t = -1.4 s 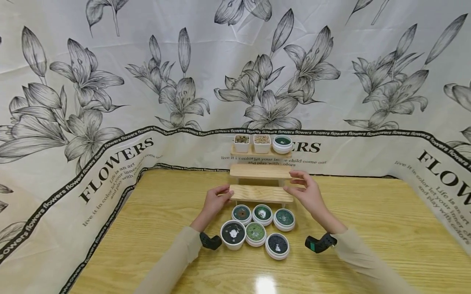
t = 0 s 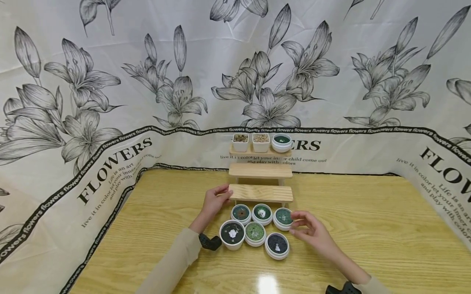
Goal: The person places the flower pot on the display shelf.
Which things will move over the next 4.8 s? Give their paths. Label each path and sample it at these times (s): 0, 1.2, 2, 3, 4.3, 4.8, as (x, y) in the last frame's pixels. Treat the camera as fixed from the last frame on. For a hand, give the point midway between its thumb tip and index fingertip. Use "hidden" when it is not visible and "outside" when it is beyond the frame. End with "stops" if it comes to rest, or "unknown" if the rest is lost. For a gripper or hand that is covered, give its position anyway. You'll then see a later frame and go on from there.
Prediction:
small round white pot with black top: (277, 245) (277, 245) (276, 246) (277, 245) (271, 217) (265, 205)
right hand: (298, 222) (288, 242) (283, 244) (282, 243) (276, 215) (270, 203)

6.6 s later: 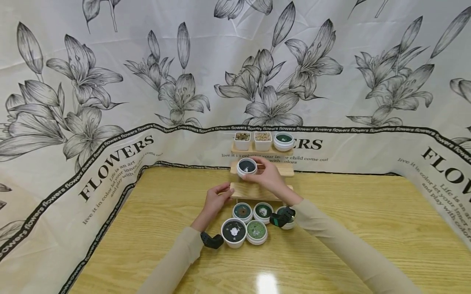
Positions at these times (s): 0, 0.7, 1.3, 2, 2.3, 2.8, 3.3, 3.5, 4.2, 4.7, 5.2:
right hand: (253, 166) (254, 163) (254, 162) (259, 176) (264, 184) (278, 198) (296, 210) (297, 212) (293, 216) stops

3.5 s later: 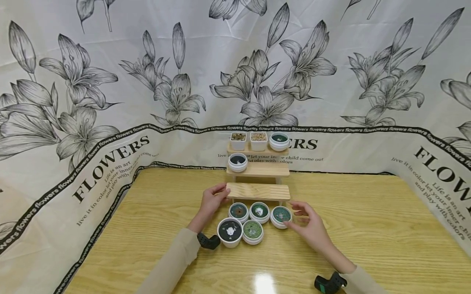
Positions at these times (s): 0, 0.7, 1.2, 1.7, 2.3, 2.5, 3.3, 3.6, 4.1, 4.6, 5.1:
round white pot with teal top: (281, 216) (281, 218) (281, 220) (284, 219) (284, 207) (281, 199) (271, 178) (266, 171) (263, 167) (261, 165) (259, 162)
right hand: (293, 211) (289, 215) (288, 218) (290, 216) (290, 204) (288, 197) (278, 176) (273, 170) (271, 166) stops

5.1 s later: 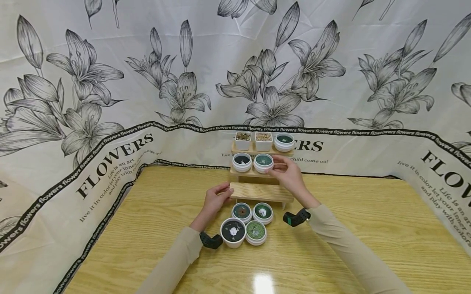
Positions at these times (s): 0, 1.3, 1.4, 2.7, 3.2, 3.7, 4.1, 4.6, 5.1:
round white pot with dark green, white-patched top: (263, 213) (263, 213) (263, 213) (265, 214) (265, 215) (268, 217) (277, 220) (278, 222) (284, 217)
right hand: (276, 163) (281, 209) (281, 212) (274, 214) (274, 215) (274, 216) (283, 220) (284, 221) (290, 216)

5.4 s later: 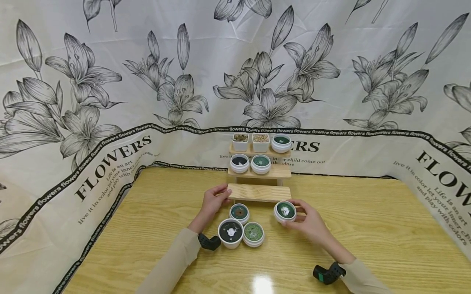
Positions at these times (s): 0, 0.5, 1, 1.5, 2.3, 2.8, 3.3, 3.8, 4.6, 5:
round white pot with dark green, white-patched top: (285, 212) (288, 201) (289, 188) (289, 177) (284, 171) (283, 168) stops
right hand: (291, 210) (295, 201) (295, 187) (296, 176) (292, 170) (292, 166) (292, 166) (293, 166) (291, 181) (286, 191)

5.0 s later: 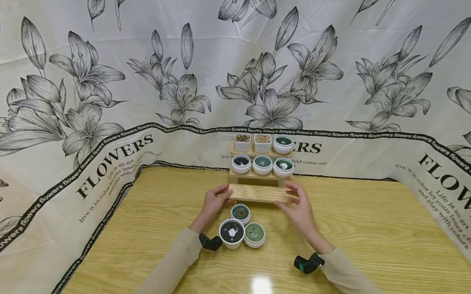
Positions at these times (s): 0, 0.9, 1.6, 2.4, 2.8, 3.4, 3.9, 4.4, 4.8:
round white pot with light green top: (255, 234) (255, 234) (255, 234) (254, 234) (254, 234) (255, 234) (257, 227) (259, 213) (254, 200)
right hand: (287, 192) (271, 211) (262, 221) (259, 229) (259, 231) (259, 233) (263, 227) (264, 212) (260, 199)

